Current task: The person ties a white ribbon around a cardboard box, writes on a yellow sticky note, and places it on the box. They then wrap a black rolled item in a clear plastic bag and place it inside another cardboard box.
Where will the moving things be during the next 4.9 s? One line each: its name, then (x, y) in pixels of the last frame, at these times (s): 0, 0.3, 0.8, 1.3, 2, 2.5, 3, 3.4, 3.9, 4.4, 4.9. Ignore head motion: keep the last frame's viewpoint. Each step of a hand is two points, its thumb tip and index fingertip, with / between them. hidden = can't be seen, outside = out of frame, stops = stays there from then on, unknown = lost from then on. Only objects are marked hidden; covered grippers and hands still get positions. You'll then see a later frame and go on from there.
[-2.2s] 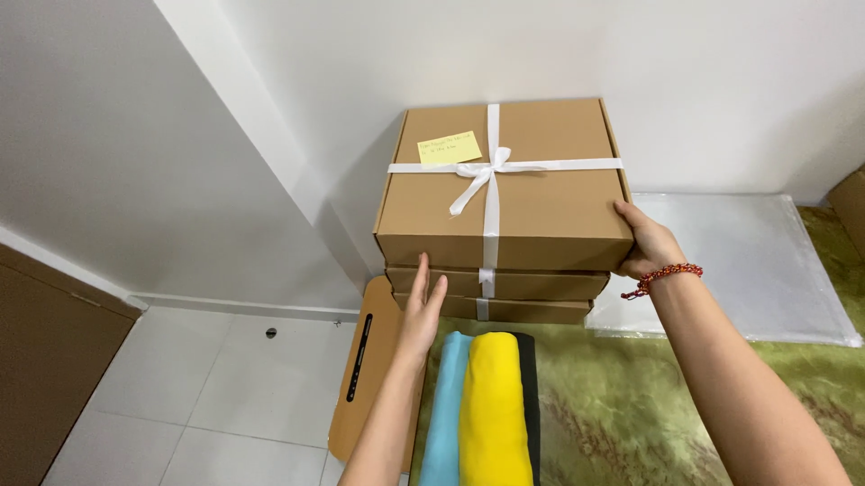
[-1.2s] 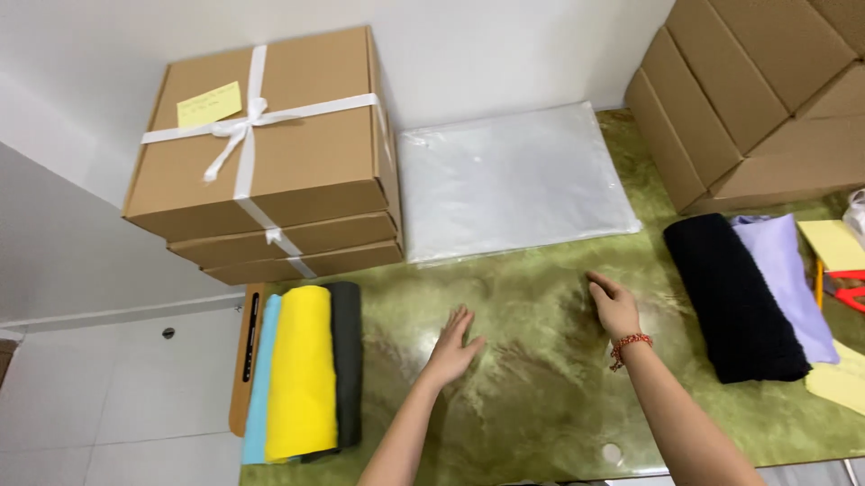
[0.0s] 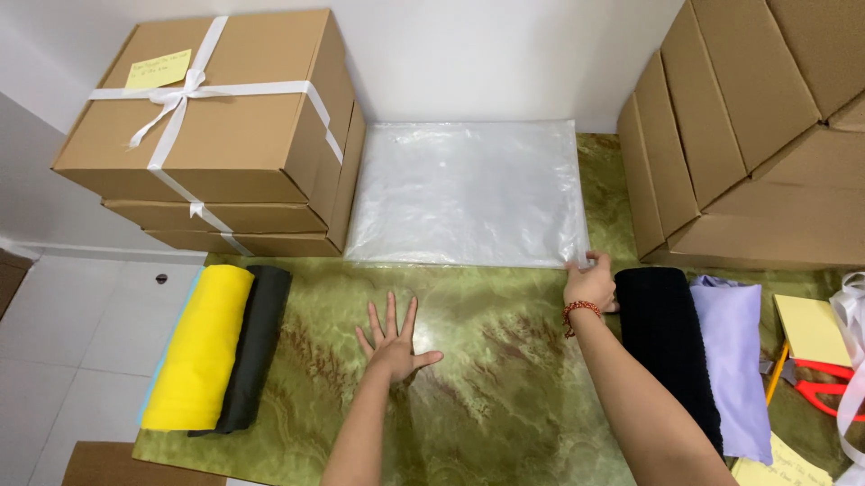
clear plastic zip bag: (468, 192) (470, 191) (474, 197) (464, 258) (440, 272) (432, 302) (427, 299) (442, 281) (450, 288) (486, 285) (480, 278)
left hand: (447, 353)/(414, 297) (446, 352)/(414, 296) (444, 353)/(414, 310) (478, 344)/(477, 347) (389, 364)/(388, 371) (521, 370)/(522, 355) (549, 362)/(549, 355) (456, 373)/(454, 371) (389, 388)/(384, 392) (460, 385)/(453, 352) (428, 350)/(430, 346)
right hand: (571, 263)/(586, 259) (578, 258)/(583, 261) (579, 266)/(589, 260) (482, 373)/(480, 379) (559, 300)/(559, 309) (549, 341)/(548, 362) (553, 348)/(556, 363) (573, 335)/(575, 344) (604, 315)/(611, 333) (646, 341)/(631, 353) (607, 336)/(608, 327)

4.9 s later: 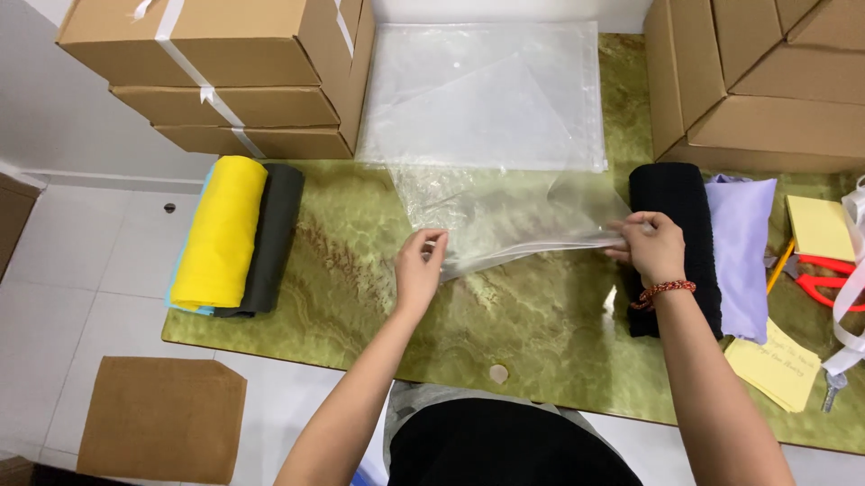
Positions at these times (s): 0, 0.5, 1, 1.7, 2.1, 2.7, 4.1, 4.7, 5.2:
clear plastic zip bag: (497, 167) (502, 170) (501, 148) (504, 148) (505, 146) (488, 150) (505, 140) stops
black rolled cloth: (674, 236) (674, 236) (674, 236) (674, 236) (674, 236) (674, 236) (617, 309) (580, 267) (570, 238)
left hand: (444, 238)/(446, 235) (434, 201)/(429, 192) (490, 273)/(485, 243) (470, 248)/(479, 244) (469, 236)/(488, 198) (460, 253)/(491, 214) (528, 275)/(530, 229) (507, 294)/(515, 252) (501, 302)/(517, 260)
right hand: (620, 228)/(621, 221) (622, 224)/(622, 210) (614, 216)/(628, 200) (607, 213)/(619, 195) (497, 235)/(499, 202) (480, 231)/(468, 182) (603, 290)/(634, 287) (580, 255)/(611, 251) (564, 277)/(601, 256)

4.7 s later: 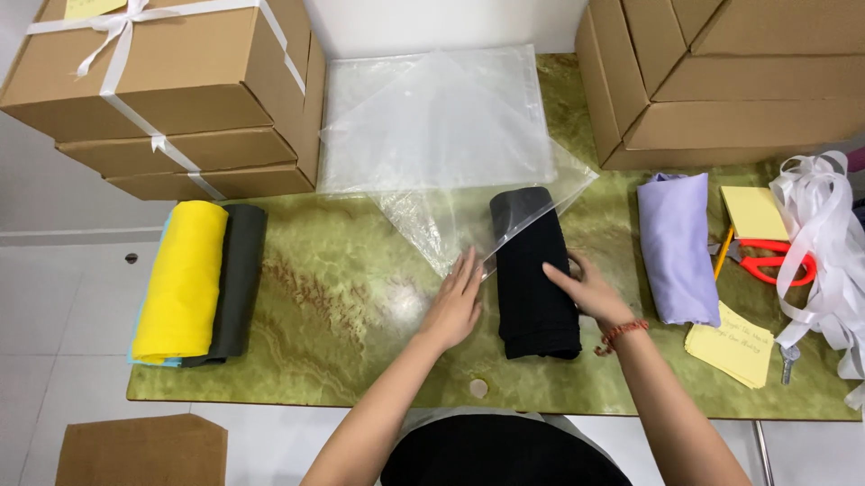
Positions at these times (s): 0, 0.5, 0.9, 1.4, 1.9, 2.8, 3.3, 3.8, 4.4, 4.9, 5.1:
clear plastic zip bag: (457, 157) (455, 156) (453, 148) (458, 140) (459, 139) (445, 144) (447, 144) (450, 147) (446, 151) (473, 183) (485, 196)
black rolled cloth: (534, 273) (524, 248) (514, 207) (495, 188) (493, 188) (470, 178) (468, 182) (464, 178) (459, 177) (490, 212) (500, 226)
left hand: (478, 306)/(482, 264) (474, 315)/(485, 272) (473, 309)/(487, 265) (447, 280)/(438, 246) (450, 251)/(442, 254) (433, 258)/(432, 264) (410, 244)/(423, 253) (411, 262)/(418, 266) (423, 265)/(422, 277) (417, 276)/(438, 300) (445, 294)/(446, 307)
right hand: (539, 261)/(571, 254) (528, 283)/(562, 259) (503, 234)/(538, 227) (501, 213)/(514, 225) (498, 211)/(507, 226) (465, 195)/(479, 210) (450, 204)/(470, 216) (465, 194)/(477, 204) (488, 230)/(494, 226) (527, 284)/(531, 277) (529, 276)/(537, 275)

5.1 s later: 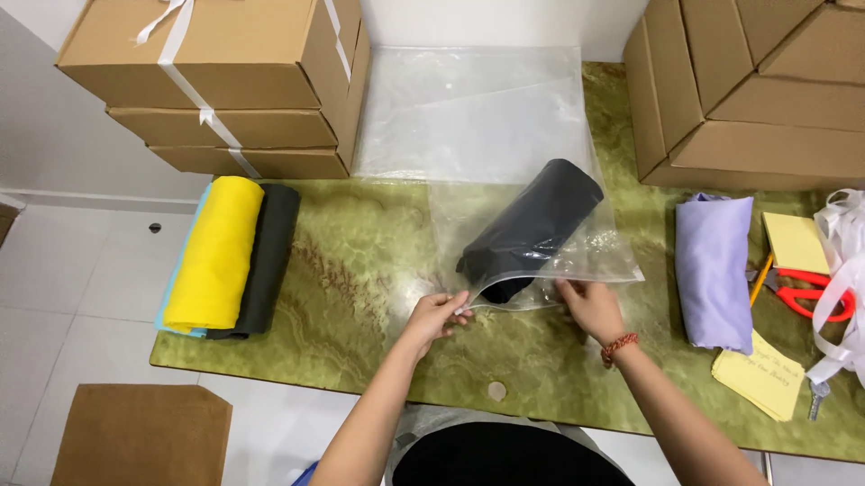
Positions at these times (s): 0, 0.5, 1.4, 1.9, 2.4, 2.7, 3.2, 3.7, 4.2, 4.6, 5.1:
clear plastic zip bag: (518, 198) (510, 202) (509, 209) (511, 209) (511, 224) (505, 223) (494, 226) (498, 266) stops
black rolled cloth: (531, 229) (517, 205) (491, 171) (470, 126) (472, 137) (472, 137) (471, 140) (486, 175) stops
left hand: (469, 292)/(467, 305) (479, 316)/(465, 324) (476, 291)/(445, 256) (476, 290)/(441, 247) (459, 285)/(442, 276) (455, 286)/(425, 270) (448, 290)/(410, 266) (434, 325)/(394, 286) (478, 266)/(469, 225) (466, 270)/(460, 235) (480, 174)/(468, 141)
right hand: (555, 283)/(561, 283) (487, 212)/(511, 227) (470, 218)/(463, 183) (442, 165)/(453, 139) (499, 263)/(500, 230) (519, 354)/(515, 336) (576, 250)/(588, 252) (592, 323)/(608, 334) (479, 260)/(480, 224) (520, 254)/(528, 224) (483, 169)/(484, 137)

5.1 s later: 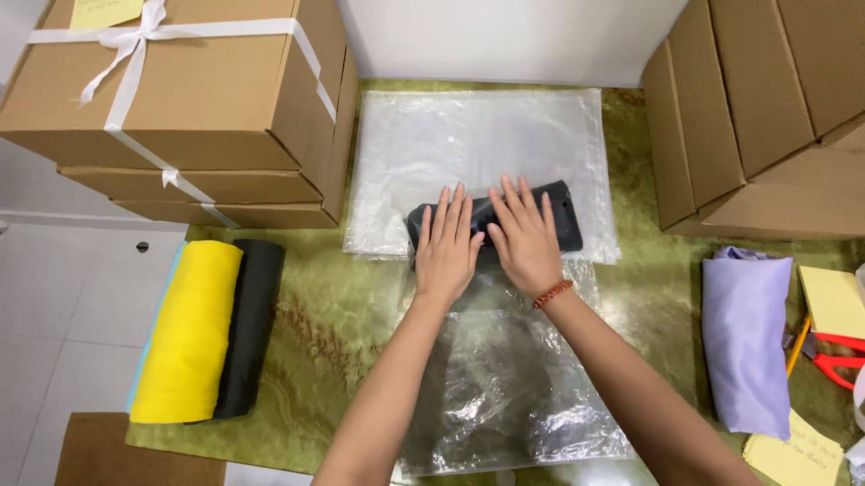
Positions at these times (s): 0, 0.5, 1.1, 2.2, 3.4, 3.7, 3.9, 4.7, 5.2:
clear plastic zip bag: (507, 331) (499, 319) (501, 311) (506, 311) (500, 318) (499, 323) stops
left hand: (484, 232)/(470, 195) (472, 218)/(463, 183) (474, 217)/(465, 183) (491, 242)/(470, 184) (445, 365)/(431, 328) (417, 379)/(399, 360) (417, 419)/(402, 392) (432, 374)/(430, 372) (442, 375)/(439, 376)
right hand: (488, 224)/(488, 189) (489, 216)/(489, 187) (510, 207)/(511, 180) (456, 320)/(450, 288) (523, 346)/(527, 310) (461, 394)/(452, 359) (454, 400)/(449, 375) (440, 373)/(431, 372) (460, 379)/(456, 379)

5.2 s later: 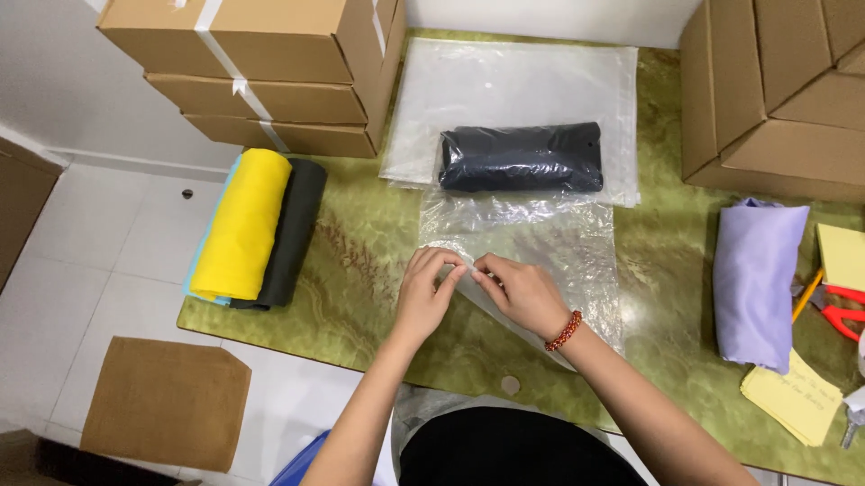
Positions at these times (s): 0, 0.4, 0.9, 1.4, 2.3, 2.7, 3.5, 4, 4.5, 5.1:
clear plastic zip bag: (522, 232) (524, 231) (515, 219) (521, 214) (514, 230) (515, 206) (524, 218) (520, 245) (518, 257) (511, 257)
black rolled cloth: (520, 158) (520, 158) (520, 158) (520, 158) (520, 158) (521, 153) (524, 193) (521, 215) (523, 234) (517, 238)
left hand: (465, 268)/(462, 270) (466, 260)/(464, 266) (397, 236)/(400, 241) (408, 246)/(412, 252) (423, 230)/(420, 231) (415, 177)/(419, 187) (413, 236)/(414, 240) (423, 277)/(419, 285) (426, 274)/(412, 264) (499, 227)/(482, 202)
right hand: (480, 276)/(476, 278) (477, 271)/(473, 269) (614, 297)/(614, 293) (635, 289)/(631, 285) (596, 243)/(605, 252) (626, 193)/(618, 201) (638, 263)/(634, 269) (611, 283)/(613, 293) (624, 271)/(633, 271) (537, 216)/(539, 202)

